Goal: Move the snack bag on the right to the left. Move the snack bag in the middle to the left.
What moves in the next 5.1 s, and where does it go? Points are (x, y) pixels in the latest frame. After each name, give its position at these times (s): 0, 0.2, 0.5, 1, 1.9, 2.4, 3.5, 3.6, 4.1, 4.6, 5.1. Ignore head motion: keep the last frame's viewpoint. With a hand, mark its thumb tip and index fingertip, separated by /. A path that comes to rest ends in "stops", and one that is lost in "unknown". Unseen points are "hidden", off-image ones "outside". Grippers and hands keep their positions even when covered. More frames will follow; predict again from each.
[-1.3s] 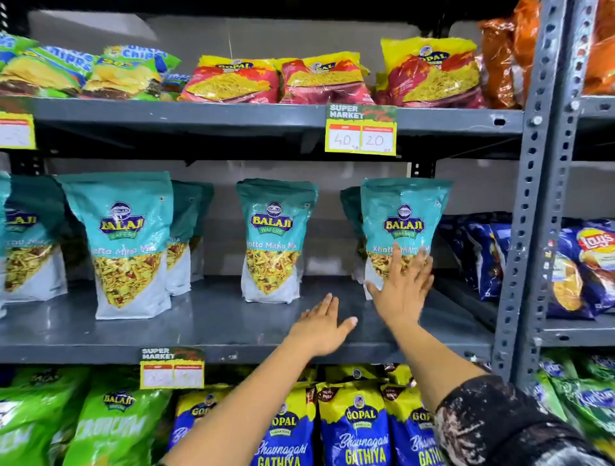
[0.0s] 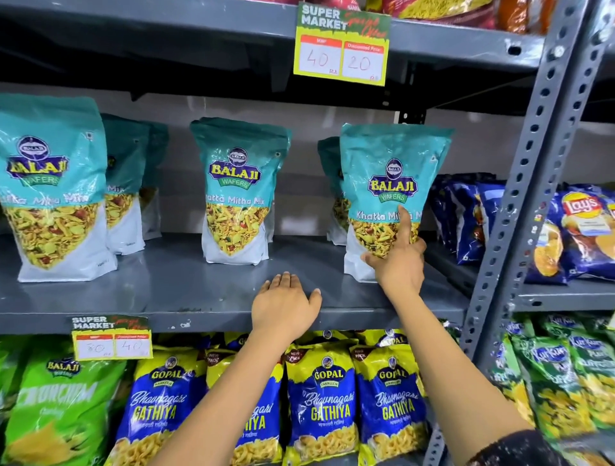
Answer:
teal Balaji snack pouch: (389, 202) (397, 204) (405, 207) (406, 208) (425, 211) stops
teal Balaji snack pouch: (237, 192) (237, 192) (237, 192) (237, 192) (237, 192) (237, 190) (229, 199) (228, 200) (225, 204) stops
left hand: (314, 288)/(291, 273) (315, 289)/(292, 274) (315, 289)/(292, 274) (315, 289)/(292, 274) (217, 285)/(205, 269) (171, 278)/(166, 261) stops
right hand: (367, 254)/(403, 207) (371, 260)/(412, 211) (375, 266)/(422, 215) (377, 267)/(425, 216) (229, 254)/(267, 203) (209, 243)/(242, 196) (199, 266)/(234, 209) (199, 269)/(234, 209) (190, 280)/(230, 214) (187, 287)/(226, 219) (191, 288)/(228, 235)

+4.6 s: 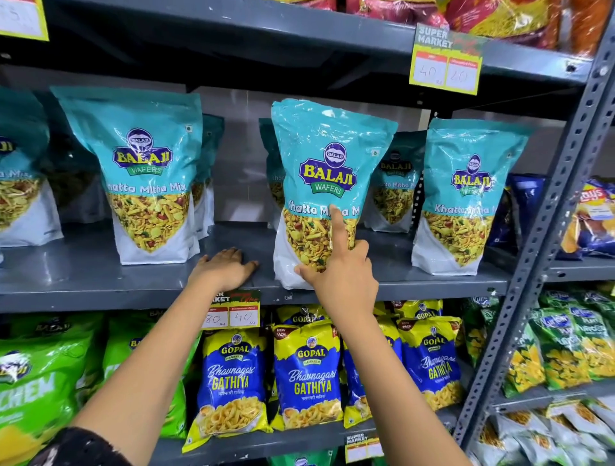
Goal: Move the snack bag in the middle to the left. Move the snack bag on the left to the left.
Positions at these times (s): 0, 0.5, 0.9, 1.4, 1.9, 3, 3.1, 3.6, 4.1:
teal Balaji snack pouch: (143, 177) (143, 177) (143, 177) (143, 177) (143, 177) (161, 179) stops
left hand: (256, 260)/(240, 249) (257, 261)/(241, 248) (257, 260)/(241, 248) (257, 260)/(241, 248) (217, 276)/(206, 269) (87, 268)/(84, 253) stops
right hand: (298, 263)/(339, 205) (301, 264)/(336, 219) (297, 258)/(331, 213) (298, 258)/(331, 214) (232, 255)/(263, 213) (121, 249)/(153, 194) (117, 252)/(151, 194) (114, 257)/(146, 198) (110, 257)/(144, 198)

